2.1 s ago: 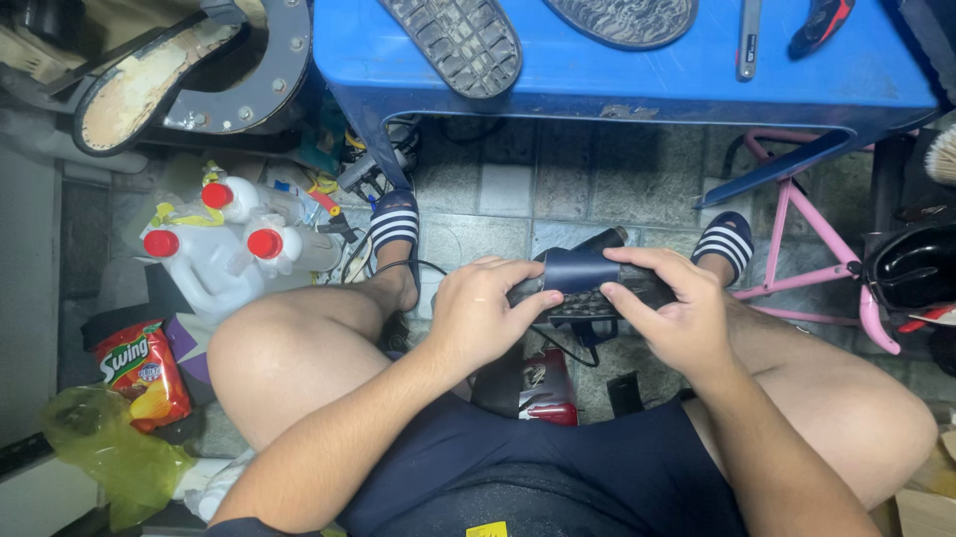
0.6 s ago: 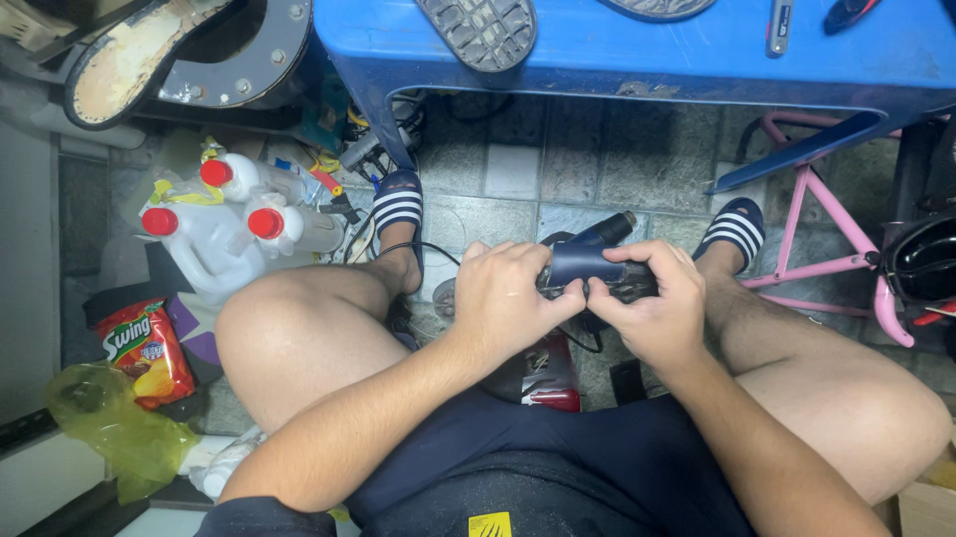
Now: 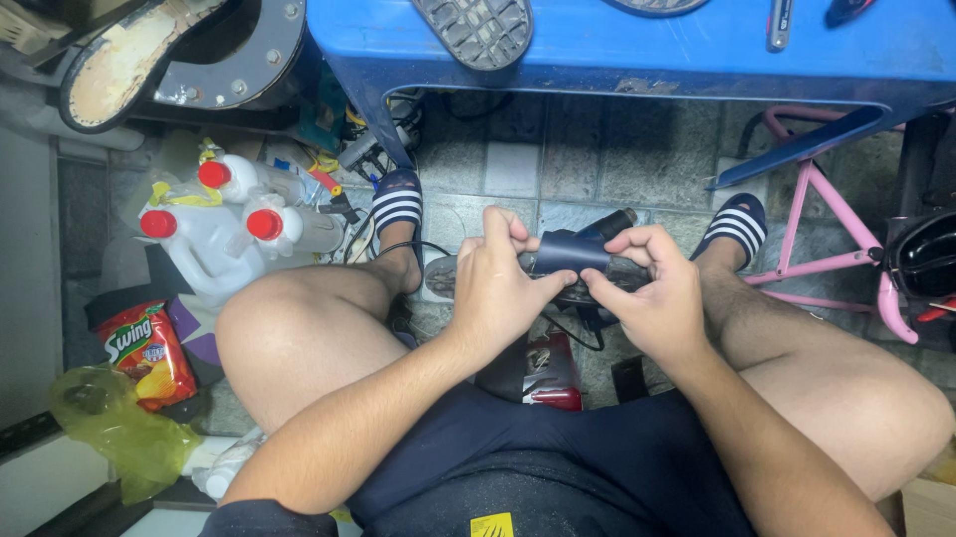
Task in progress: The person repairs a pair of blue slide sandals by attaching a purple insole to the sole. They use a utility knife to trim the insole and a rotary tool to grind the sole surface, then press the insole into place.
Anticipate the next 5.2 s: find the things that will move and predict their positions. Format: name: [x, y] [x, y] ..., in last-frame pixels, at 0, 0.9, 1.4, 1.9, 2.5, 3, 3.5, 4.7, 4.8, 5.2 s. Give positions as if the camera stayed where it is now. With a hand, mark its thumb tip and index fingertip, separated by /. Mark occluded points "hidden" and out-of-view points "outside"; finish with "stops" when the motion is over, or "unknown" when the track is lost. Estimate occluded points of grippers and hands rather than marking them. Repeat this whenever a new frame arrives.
navy slide sandal with black footbed: [565, 263] [579, 268] [591, 237] [602, 246] [607, 246] [609, 272] [620, 279] [643, 298] [636, 297] [589, 269]
left hand: [568, 279]/[519, 234] [552, 276]/[538, 232] [529, 278]/[555, 245] [534, 286]/[567, 256] [546, 294]/[576, 244] [585, 370]/[618, 290] [623, 389]/[637, 289] [571, 283]/[567, 255] [567, 280]/[566, 250] [602, 345]/[547, 214]
right hand: [589, 272]/[610, 249] [612, 277]/[625, 245] [634, 251]/[662, 206] [609, 269]/[655, 209] [634, 254]/[729, 203] [628, 283]/[685, 219] [700, 234]/[606, 227] [702, 229]/[605, 241] [700, 227]/[611, 232] [618, 306]/[601, 229]

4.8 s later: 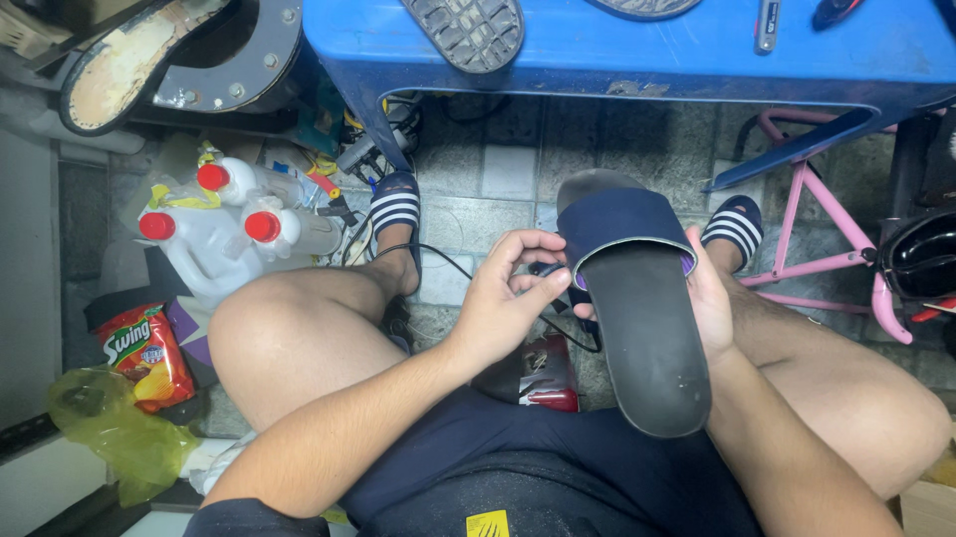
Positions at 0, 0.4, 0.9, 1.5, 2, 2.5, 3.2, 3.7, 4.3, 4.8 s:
navy slide sandal with black footbed: [633, 295] [586, 267] [589, 271] [544, 255] [520, 220] [482, 222] [551, 255] [554, 240] stops
navy slide sandal with black footbed: hidden hidden hidden outside outside [749, 213] [642, 279] [654, 262] stops
left hand: [564, 278]/[563, 248] [598, 343]/[543, 212] [568, 334]/[579, 212] [532, 272]/[539, 232] [504, 264]/[495, 185] [426, 161]/[524, 139] [529, 277]/[536, 272] [515, 272]/[539, 260] [513, 260]/[523, 249] [511, 258]/[514, 248]
right hand: [697, 225]/[608, 230] [614, 304]/[598, 227] [613, 290]/[603, 241] [797, 49]/[814, 24] outside [850, 206]/[825, 212] [684, 235]/[682, 244] [695, 216]/[700, 227] stops

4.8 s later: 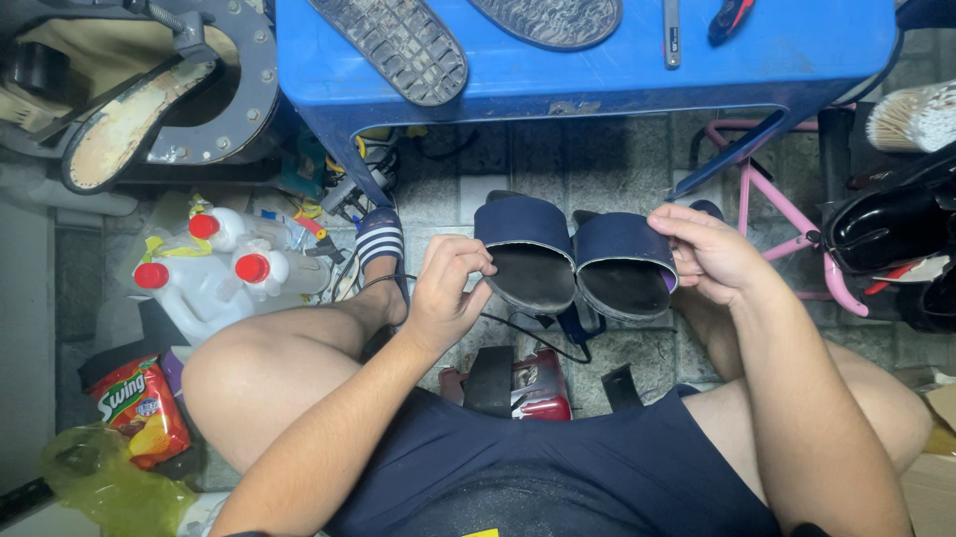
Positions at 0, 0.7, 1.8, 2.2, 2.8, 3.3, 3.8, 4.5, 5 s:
navy slide sandal with black footbed: [526, 251] [524, 249] [523, 244] [522, 244] [521, 241] [521, 237] [569, 289] [578, 254] [552, 234]
navy slide sandal with black footbed: [623, 264] [627, 262] [627, 261] [626, 260] [628, 259] [633, 248] [554, 224] [585, 184] [459, 265]
left hand: [486, 275]/[486, 265] [491, 269]/[486, 259] [485, 264]/[481, 250] [485, 263]/[480, 251] [486, 264]/[481, 254] [483, 294]/[470, 298] [502, 324]/[483, 326] [551, 336]/[515, 224] [558, 317]/[480, 209]
right hand: [657, 219]/[665, 230] [662, 217]/[670, 230] [664, 217]/[672, 232] [662, 218]/[668, 231] [665, 216]/[667, 230] [667, 251]/[669, 263] [611, 243]/[590, 258] [615, 235]/[598, 246] [569, 281]/[560, 247]

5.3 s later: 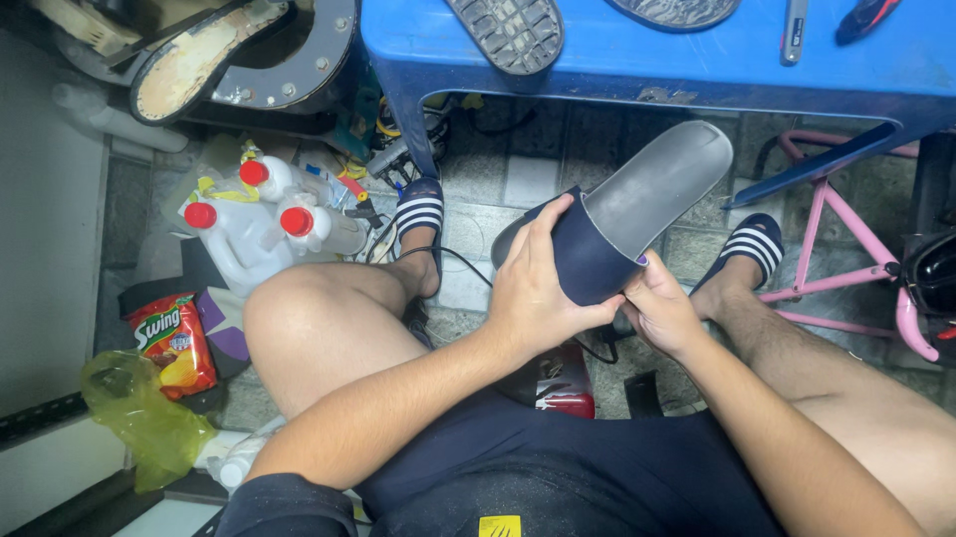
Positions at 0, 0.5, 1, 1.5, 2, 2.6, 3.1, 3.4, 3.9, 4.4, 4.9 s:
navy slide sandal with black footbed: [620, 221] [653, 58] [644, 40] stops
navy slide sandal with black footbed: [508, 242] [617, 271] [736, 269] [633, 245] [634, 247] [656, 283] [594, 270] [598, 229] [579, 236] [589, 256] [604, 254]
left hand: [616, 306]/[561, 193] [612, 162]/[588, 24] [725, 119]/[710, 53] [613, 269]/[603, 211] [601, 279]/[582, 208] [610, 303]/[621, 232] [597, 269]/[588, 217] [572, 275]/[533, 274] [583, 271]/[575, 216] [596, 276]/[581, 241] [610, 281]/[580, 260]
right hand: [626, 271]/[609, 248] [664, 260]/[656, 267] [775, 248]/[735, 254] [718, 275]/[713, 244] [684, 278]/[705, 227] [703, 270]/[724, 242] [662, 294]/[682, 259] [688, 279]/[710, 255] [649, 297]/[656, 261] [611, 319]/[626, 287] [613, 319]/[629, 300]

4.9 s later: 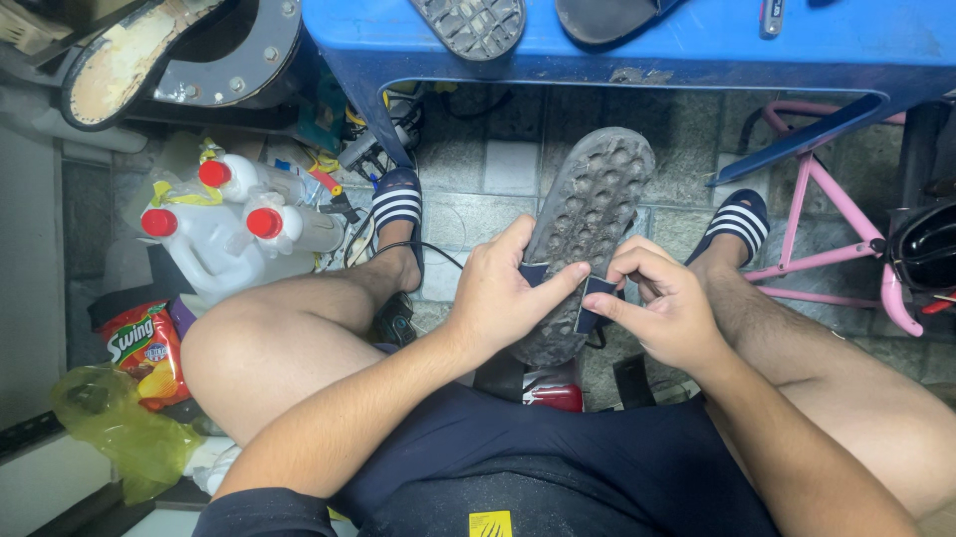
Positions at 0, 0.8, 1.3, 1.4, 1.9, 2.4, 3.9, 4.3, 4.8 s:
navy slide sandal with black footbed: [580, 243] [573, 234] [572, 224] [568, 225] [569, 210] [552, 238] [573, 244] [571, 248] [565, 253]
left hand: [584, 272]/[554, 250] [583, 258]/[556, 233] [583, 244]/[555, 226] [582, 239]/[551, 225] [580, 236]/[540, 224] [552, 220]/[549, 208] [577, 313]/[614, 287] [578, 316]/[610, 298] [575, 315]/[606, 297]
right hand: [592, 308]/[608, 289] [590, 295]/[610, 270] [601, 279]/[609, 271] [603, 279]/[608, 272] [581, 302]/[607, 242] [614, 326]/[600, 273] [630, 275]/[617, 250] [623, 279]/[615, 255] [620, 278]/[610, 255]

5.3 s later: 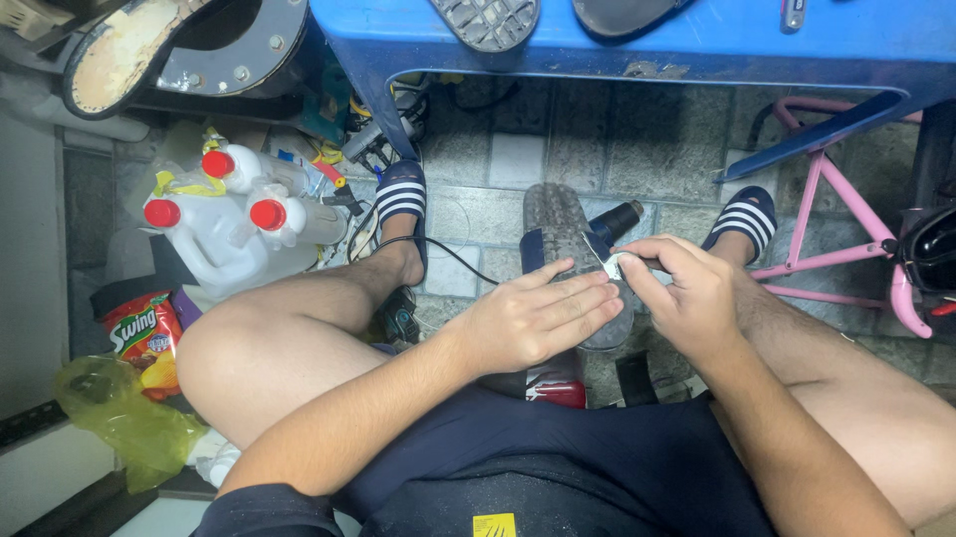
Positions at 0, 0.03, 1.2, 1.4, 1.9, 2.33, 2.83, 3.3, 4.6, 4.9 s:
navy slide sandal with black footbed: [569, 254] [569, 254] [609, 220] [600, 223] [595, 216] [576, 218] [573, 227] [557, 225] [115, 202] [7, 226]
left hand: [585, 321]/[616, 302] [586, 322]/[616, 302] [605, 262]/[566, 223] [598, 260]/[559, 235] [597, 252]/[557, 235] [584, 245]/[545, 233] [583, 251]/[555, 224] [566, 242]/[561, 214] [122, 212]/[94, 188] outside
right hand: [627, 258]/[628, 247] [628, 256]/[629, 245] [594, 295]/[614, 277] [582, 307]/[602, 276] [578, 292]/[596, 270] [567, 299]/[572, 279] [566, 312]/[579, 283] [584, 344]/[599, 317] [549, 274]/[551, 260] [474, 268]/[472, 259]

